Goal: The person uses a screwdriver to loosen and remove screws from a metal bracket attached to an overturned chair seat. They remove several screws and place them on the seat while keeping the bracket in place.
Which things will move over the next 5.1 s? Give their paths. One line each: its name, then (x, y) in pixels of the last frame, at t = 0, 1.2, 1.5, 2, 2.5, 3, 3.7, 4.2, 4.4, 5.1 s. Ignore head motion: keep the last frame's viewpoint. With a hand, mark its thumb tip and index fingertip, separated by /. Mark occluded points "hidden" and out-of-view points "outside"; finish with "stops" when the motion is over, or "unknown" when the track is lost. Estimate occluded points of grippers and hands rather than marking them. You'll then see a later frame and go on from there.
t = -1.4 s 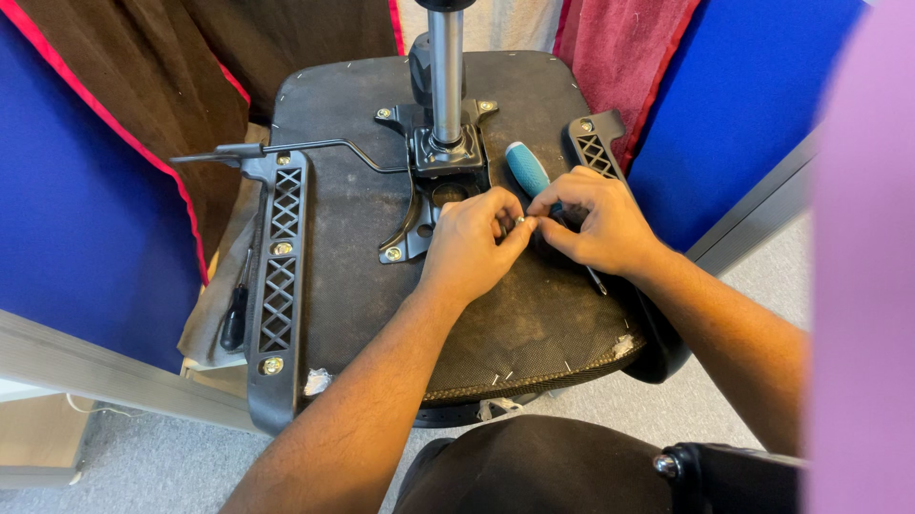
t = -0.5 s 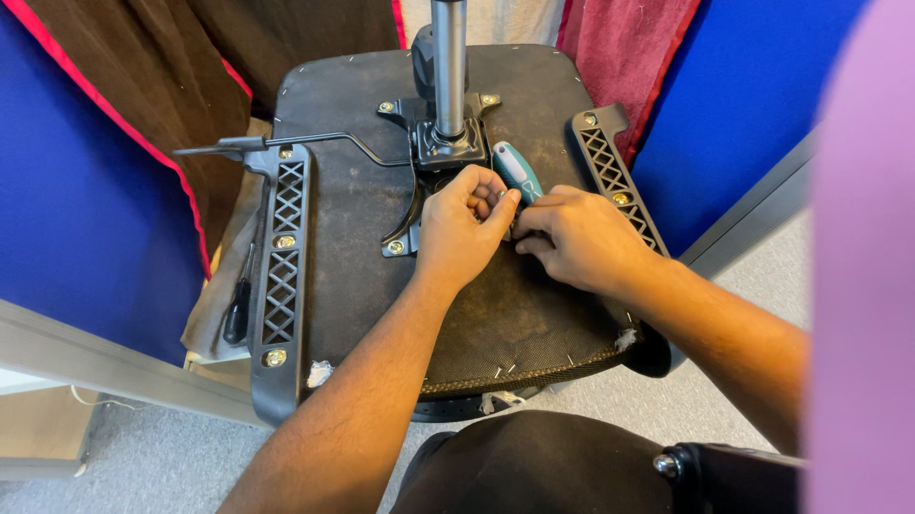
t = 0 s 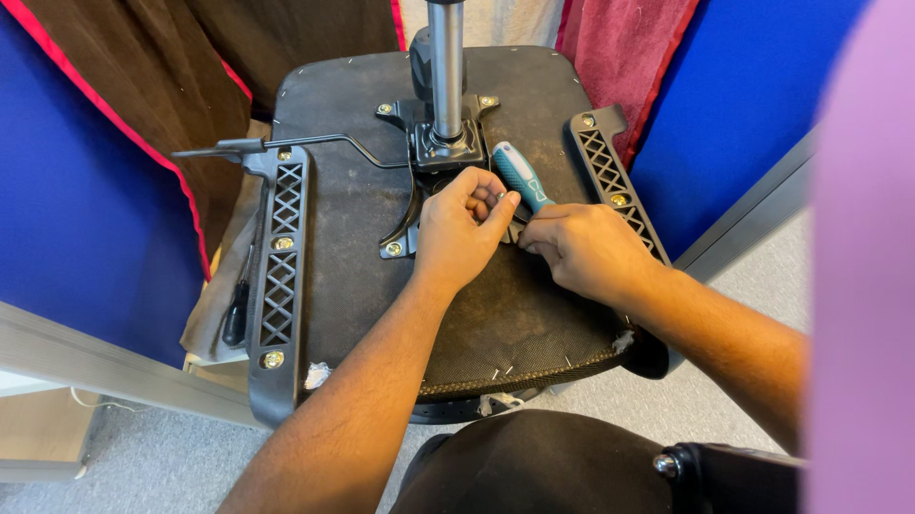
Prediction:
brass screw: hidden hidden hidden (502, 197) (524, 200) (521, 208) (520, 211) (517, 213) (523, 204) (543, 176)
left hand: (516, 197)/(502, 196) (518, 200)/(504, 195) (517, 200)/(505, 195) (516, 202)/(505, 194) (524, 212)/(518, 198) (528, 218)/(519, 205) (527, 221)/(517, 212) (522, 215)/(513, 213) (524, 213)/(517, 215) (525, 208)/(511, 215)
right hand: (539, 252)/(528, 245) (527, 264)/(532, 256) (531, 260)/(526, 252) (534, 260)/(523, 247) (537, 204)/(539, 187) (535, 203)/(536, 193) (531, 206)/(532, 199) (522, 222)/(522, 204) (523, 226)/(523, 212) (554, 159)/(537, 150)

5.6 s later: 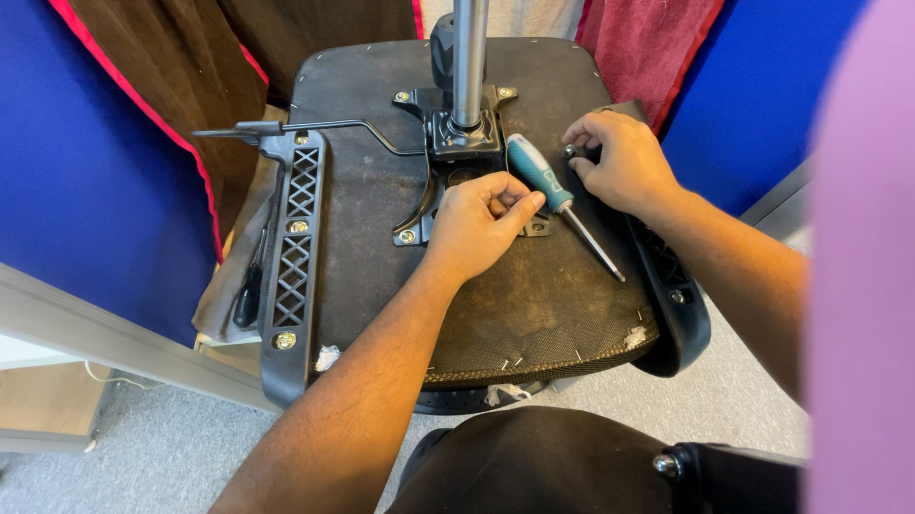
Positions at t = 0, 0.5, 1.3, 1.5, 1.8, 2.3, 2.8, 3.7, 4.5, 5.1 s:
teal and grey screwdriver: (552, 191) (552, 191) (538, 169) (495, 161) (473, 135) (381, 127) (369, 129) (336, 131) (353, 116) (325, 129)
left hand: (541, 199)/(527, 206) (537, 199)/(528, 205) (390, 221)/(386, 205) (378, 230)/(377, 219) (380, 232)/(381, 218) (396, 238)/(380, 229) (396, 236)/(393, 224) (398, 239)/(392, 229) stops
right hand: (573, 164)/(570, 143) (547, 197)/(563, 164) (537, 184)/(536, 152) (506, 189)/(498, 144) (483, 166)/(483, 131) (397, 158)/(417, 112) (383, 167)/(404, 115) (365, 174)/(399, 54) (380, 140)/(392, 36) (361, 163)/(357, 64)

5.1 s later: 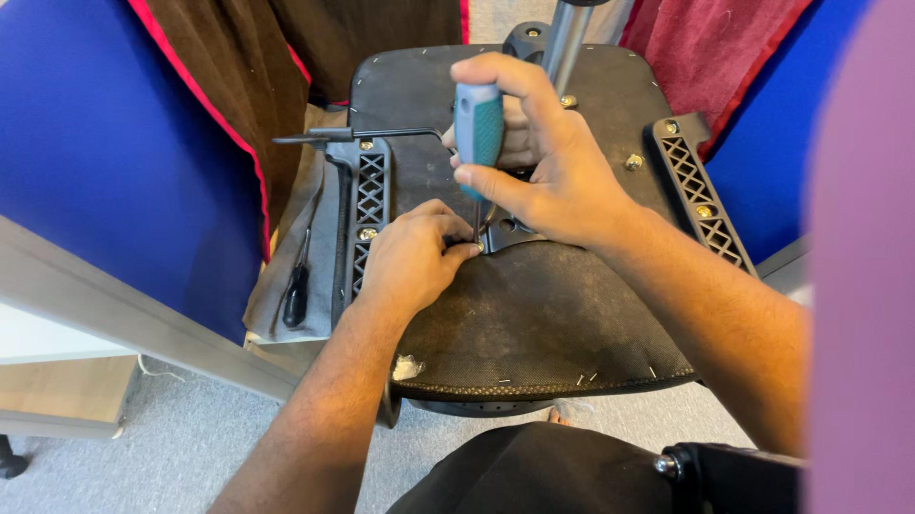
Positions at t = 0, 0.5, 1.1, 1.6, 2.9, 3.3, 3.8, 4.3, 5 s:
teal and grey screwdriver: (478, 150) (482, 151) (509, 142) (511, 138) (504, 144) (506, 136) (508, 140) (511, 134) (520, 134)
right hand: (466, 177)/(488, 81) (478, 169)/(489, 72) (497, 140)/(520, 51) (510, 127)/(527, 36) (481, 129)/(512, 48) (506, 127)/(532, 36) (502, 126)/(522, 45) (516, 118)/(536, 34) (524, 124)/(552, 32)

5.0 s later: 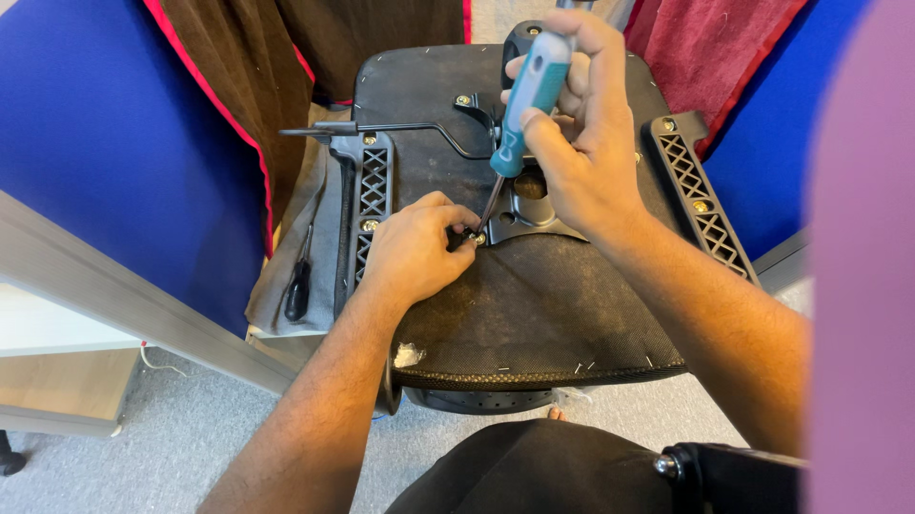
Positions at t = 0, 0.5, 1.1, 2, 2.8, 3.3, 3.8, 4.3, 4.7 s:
right hand: (527, 115)/(556, 26) (507, 129)/(544, 31) (522, 120)/(551, 28) (494, 127)/(549, 29) (524, 124)/(561, 35) (502, 120)/(549, 29) (527, 121)/(554, 29) (499, 115)/(540, 32) (521, 117)/(546, 33)

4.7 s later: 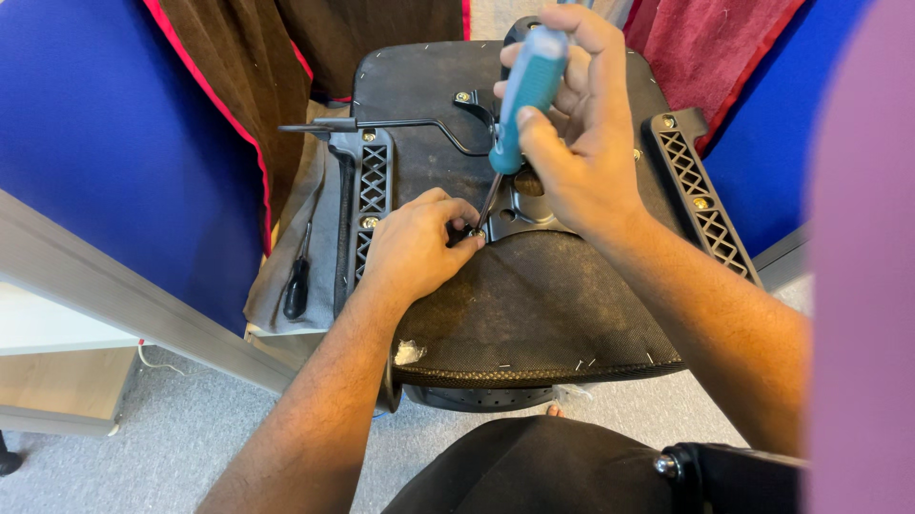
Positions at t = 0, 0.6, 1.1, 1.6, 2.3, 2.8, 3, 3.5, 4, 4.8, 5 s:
teal and grey screwdriver: (520, 119) (520, 120) (527, 118) (521, 114) (524, 114) (525, 120) (527, 118) (515, 120) (574, 169) (554, 256) (552, 253)
right hand: (521, 113)/(547, 28) (506, 118)/(556, 21) (523, 118)/(550, 19) (515, 104)/(559, 7) (532, 115)/(569, 25) (510, 117)/(552, 17) (531, 111)/(562, 17) (504, 126)/(550, 25) (543, 177)/(555, 108) (527, 296)/(525, 227) (526, 293)/(526, 223)

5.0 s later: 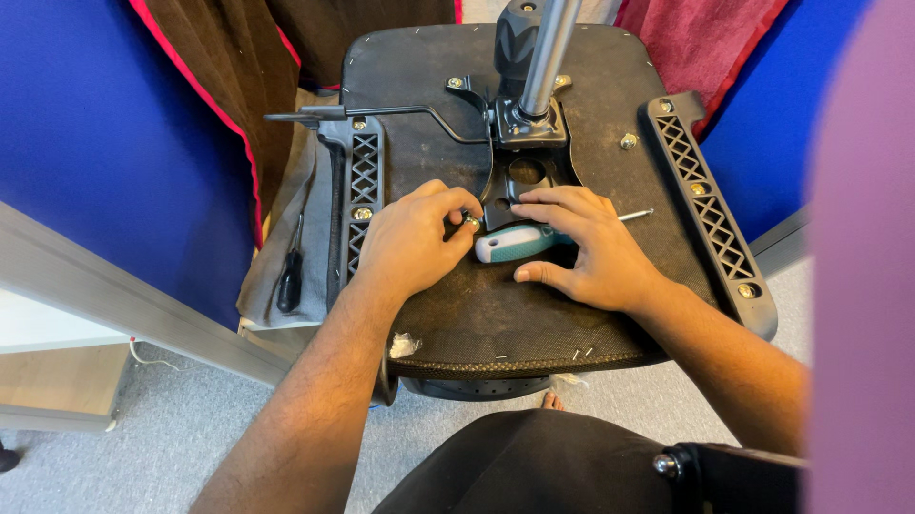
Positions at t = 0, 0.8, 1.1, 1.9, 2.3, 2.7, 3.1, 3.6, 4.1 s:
left hand: (475, 230)/(471, 216) (477, 231)/(469, 215) (475, 232)/(472, 218) (479, 231)/(474, 218) (480, 231)/(477, 219) (478, 232)/(481, 219) (479, 235)/(480, 215) (471, 204)/(459, 202) (447, 187)/(440, 186)
right hand: (519, 281)/(517, 210) (520, 275)/(518, 222) (521, 275)/(519, 223) (521, 274)/(521, 223) (522, 273)/(522, 224) (522, 273)/(522, 225) (523, 274)/(523, 224) (526, 253)/(524, 214) (468, 235)/(483, 225)

